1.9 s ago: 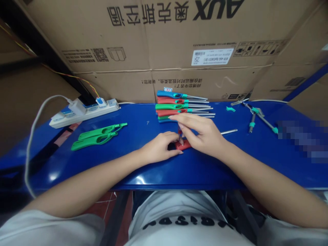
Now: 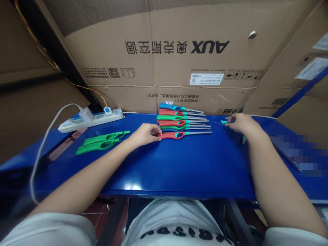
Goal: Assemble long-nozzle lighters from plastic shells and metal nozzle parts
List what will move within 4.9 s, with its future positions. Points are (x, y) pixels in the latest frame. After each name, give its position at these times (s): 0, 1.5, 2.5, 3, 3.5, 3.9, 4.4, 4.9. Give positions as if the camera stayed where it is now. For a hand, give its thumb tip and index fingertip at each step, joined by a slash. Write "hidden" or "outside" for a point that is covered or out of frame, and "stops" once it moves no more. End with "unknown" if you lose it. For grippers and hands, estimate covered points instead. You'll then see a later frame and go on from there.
left hand: (161, 140)/(161, 136) (161, 139)/(161, 132) (165, 139)/(161, 133) (162, 130)/(155, 127) (160, 128)/(154, 129) (161, 127)/(154, 132) (163, 129)/(153, 134) (164, 135)/(153, 136)
right hand: (225, 125)/(228, 124) (203, 129)/(208, 121) (205, 123)/(206, 125) (203, 122)/(210, 130) (201, 125)/(208, 130) (203, 130)/(209, 130) (205, 128)/(212, 131) (202, 131)/(212, 137)

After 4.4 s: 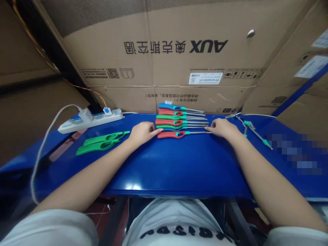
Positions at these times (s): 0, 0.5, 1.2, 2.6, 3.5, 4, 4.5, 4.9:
green plastic shell half: (107, 137) (107, 137) (106, 137) (174, 149) (187, 147) (188, 148) (181, 148) (182, 148)
green plastic shell half: (101, 141) (101, 141) (100, 141) (171, 154) (186, 143) (190, 150) (188, 160) (186, 161)
left hand: (162, 129)/(153, 134) (164, 135)/(153, 136) (112, 137)/(114, 130) (172, 162)/(186, 143) (174, 151)/(183, 134) (174, 156)/(183, 142) (172, 152)/(178, 143) (181, 169)/(178, 156)
right hand: (205, 127)/(211, 130) (202, 131)/(212, 136) (195, 130)/(202, 135) (185, 154)/(183, 149) (196, 135)/(200, 139) (198, 146)/(204, 150) (195, 157)/(202, 158) (226, 121)/(231, 124)

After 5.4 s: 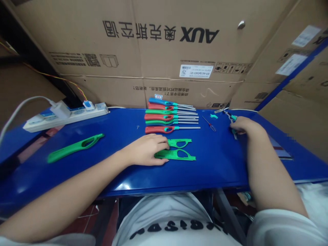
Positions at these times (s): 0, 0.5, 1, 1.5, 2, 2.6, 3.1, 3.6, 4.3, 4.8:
green plastic shell half: (175, 155) (170, 154) (167, 154) stops
metal nozzle assembly with wires: (234, 130) (220, 129) (181, 128) (174, 132) (172, 133) (169, 133) (168, 134) (166, 135) (170, 137) (166, 138)
left hand: (168, 160)/(166, 152) (161, 158)/(160, 150) (166, 134)/(161, 124) (170, 134)/(169, 138) (170, 136)/(169, 131) (169, 138)/(169, 132) (170, 139)/(170, 135) (171, 140)/(170, 135) (174, 143)/(172, 142) (171, 138)/(169, 144)

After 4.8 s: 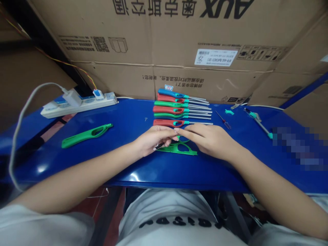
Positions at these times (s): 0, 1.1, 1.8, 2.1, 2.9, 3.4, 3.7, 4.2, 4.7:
metal nozzle assembly with wires: (180, 133) (200, 145) (196, 151) (196, 151) (195, 151) (195, 151) (195, 151) (195, 150) (197, 149)
left hand: (181, 133)/(178, 139) (176, 142)/(179, 141) (174, 146)/(177, 148) (174, 146)/(176, 148) (173, 147)/(176, 149) (171, 146)/(173, 148) (170, 148)/(169, 152) (168, 153)/(168, 152) (170, 153)/(168, 154)
right hand: (195, 135)/(177, 131) (202, 146)/(195, 147) (200, 152)/(198, 153) (199, 151)/(198, 152) (199, 150)/(204, 155) (200, 149)/(201, 154) (200, 151)/(201, 153) (200, 151)/(201, 153) (202, 149)/(206, 151)

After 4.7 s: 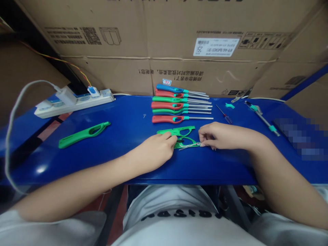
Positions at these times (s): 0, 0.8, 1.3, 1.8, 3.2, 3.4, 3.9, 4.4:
metal nozzle assembly with wires: (197, 144) (198, 143) (193, 143) (191, 142) (190, 143) (189, 143) (190, 143) (187, 144)
left hand: (171, 149)/(168, 150) (176, 147)/(178, 145) (175, 148)/(176, 145) (176, 148)/(181, 147) (177, 151)/(179, 149) stops
right hand: (203, 145)/(207, 146) (203, 146)/(194, 144) (191, 145)/(191, 145) (192, 140)/(192, 142) (193, 149)/(189, 145) (193, 150)/(188, 145) (192, 152)/(189, 145) (195, 151)/(189, 148)

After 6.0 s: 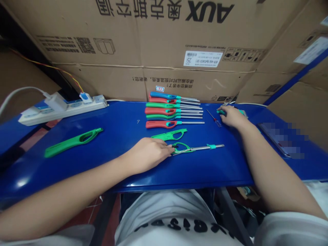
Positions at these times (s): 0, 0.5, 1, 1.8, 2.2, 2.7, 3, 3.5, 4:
metal nozzle assembly with wires: (201, 148) (201, 149) (201, 148) (197, 148) (186, 151) (183, 152) (183, 152) hidden hidden
small teal plastic trigger: (221, 111) (211, 118) (195, 129) (184, 142) (177, 147) stops

